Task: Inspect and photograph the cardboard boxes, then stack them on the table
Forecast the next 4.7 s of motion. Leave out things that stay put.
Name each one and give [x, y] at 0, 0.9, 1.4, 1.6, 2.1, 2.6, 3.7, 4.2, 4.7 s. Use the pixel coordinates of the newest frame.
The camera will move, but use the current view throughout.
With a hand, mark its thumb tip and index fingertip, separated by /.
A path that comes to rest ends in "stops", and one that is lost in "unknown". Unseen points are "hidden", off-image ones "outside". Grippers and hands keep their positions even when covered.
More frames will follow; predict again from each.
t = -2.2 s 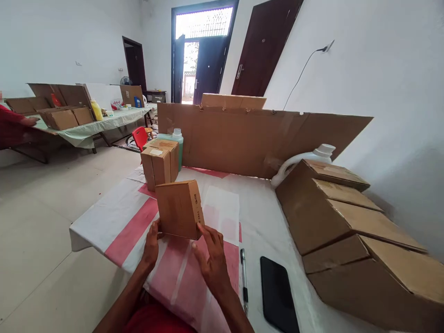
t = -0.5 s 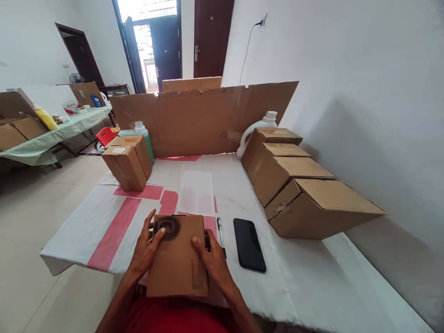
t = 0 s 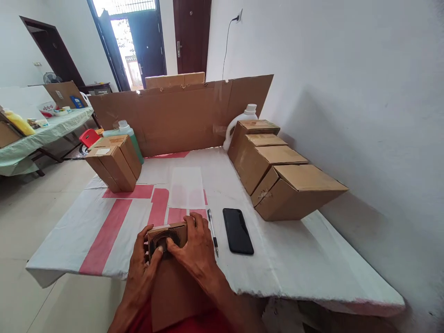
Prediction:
flat cardboard box with black ring mark: [177, 282] [183, 274] [185, 269] [183, 268] [182, 269] [182, 269] hidden [172, 270] [171, 239]
pen: [212, 232] [205, 227] [222, 209] [216, 206] [205, 216] stops
black smartphone: [237, 230] [237, 230] [237, 230] [237, 230] [230, 219] [230, 230] [155, 275] [190, 247] [227, 227]
left hand: [160, 242]/[153, 226] [177, 260]/[161, 220] [175, 258]/[159, 221] [171, 254]/[155, 222] stops
right hand: [170, 237]/[182, 218] [191, 228]/[190, 230] [206, 212]/[207, 218] [210, 213]/[213, 219] [220, 226]/[228, 226] [230, 230]/[232, 230] [178, 255]/[150, 274] [209, 232]/[184, 246] [235, 219]/[235, 229]

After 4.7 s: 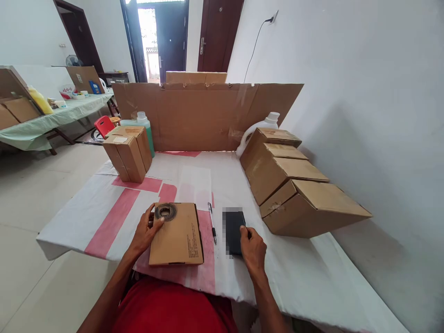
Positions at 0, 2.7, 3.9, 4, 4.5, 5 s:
flat cardboard box with black ring mark: [176, 235] [314, 234] stops
long narrow cardboard box with white label: [125, 158] [144, 162] [177, 200] [174, 201] [162, 193] [168, 212]
right hand: [242, 226]/[240, 235] [154, 178]/[157, 173] [186, 232]/[181, 213] [175, 235]/[169, 214] [166, 189]/[161, 177] [175, 172]/[174, 184]

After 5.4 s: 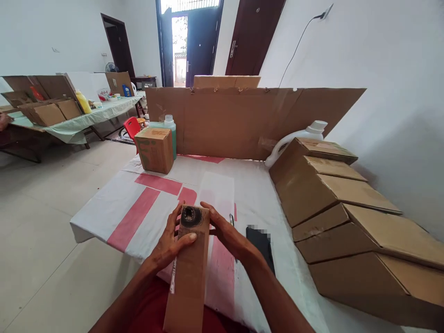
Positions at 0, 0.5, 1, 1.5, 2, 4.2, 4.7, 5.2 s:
long narrow cardboard box with white label: [189, 268] [195, 277] [198, 279] [197, 277] [195, 276] hidden hidden [187, 287]
pen: [232, 224] [233, 227] [290, 234] [253, 241] [236, 216] [229, 230] stops
black smartphone: [260, 247] [260, 247] [260, 247] [260, 247] [260, 247] [197, 260] [201, 260] [218, 252]
left hand: [194, 235]/[182, 203] [202, 239]/[197, 206] [209, 242]/[204, 211] [210, 247]/[206, 212] [204, 242]/[199, 210] unknown
right hand: [210, 209]/[197, 203] [230, 238]/[231, 236] [263, 226]/[262, 232] [221, 235]/[217, 234] [232, 227]/[234, 235] [211, 237]/[177, 246] [216, 240]/[183, 244] [244, 236]/[206, 235]

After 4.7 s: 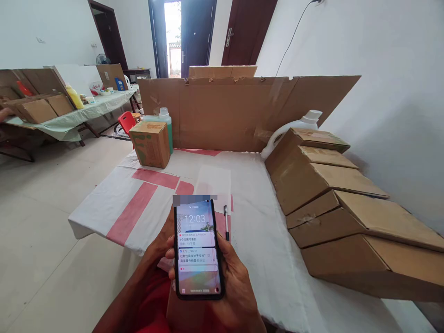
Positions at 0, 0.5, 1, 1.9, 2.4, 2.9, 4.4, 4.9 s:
long narrow cardboard box with white label: hidden hidden [190, 251] [193, 289] hidden hidden hidden hidden
cardboard box with green print: [151, 144] [151, 144] [151, 144] [151, 144] [151, 144] [151, 144] [151, 144] [164, 153]
black smartphone: [198, 248] [215, 240] [250, 234] stops
right hand: [212, 229]/[180, 234] [239, 223]/[202, 224] [258, 223]/[257, 236] [182, 275]/[203, 232] [198, 264]/[242, 234] outside [171, 171]/[177, 163] [176, 180]/[182, 170]

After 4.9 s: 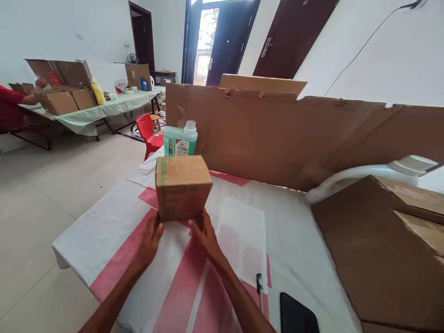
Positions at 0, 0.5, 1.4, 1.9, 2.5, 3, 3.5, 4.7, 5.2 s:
cardboard box with green print: [182, 188] [182, 319] hidden outside outside hidden hidden hidden hidden
pen: [260, 292] [260, 292] [260, 292] [260, 292] [260, 292] [260, 292] [254, 279] outside outside
left hand: [162, 222]/[162, 211] [131, 287]/[148, 271] outside [205, 309]/[190, 242] [178, 275]/[162, 224] outside/[178, 318] outside/[191, 311] outside outside
right hand: [190, 220]/[199, 203] outside outside/[283, 309] [306, 288]/[256, 245] [237, 295]/[210, 260] outside [248, 332]/outside outside unknown

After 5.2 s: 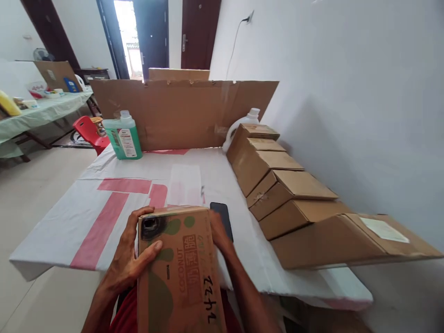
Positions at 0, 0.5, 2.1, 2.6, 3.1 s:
cardboard box with green print: [178, 273] [179, 270] hidden hidden [155, 268]
pen: [202, 207] [195, 202] [195, 202] [195, 202] hidden
black smartphone: [222, 219] [222, 215] hidden [106, 309] [178, 268]

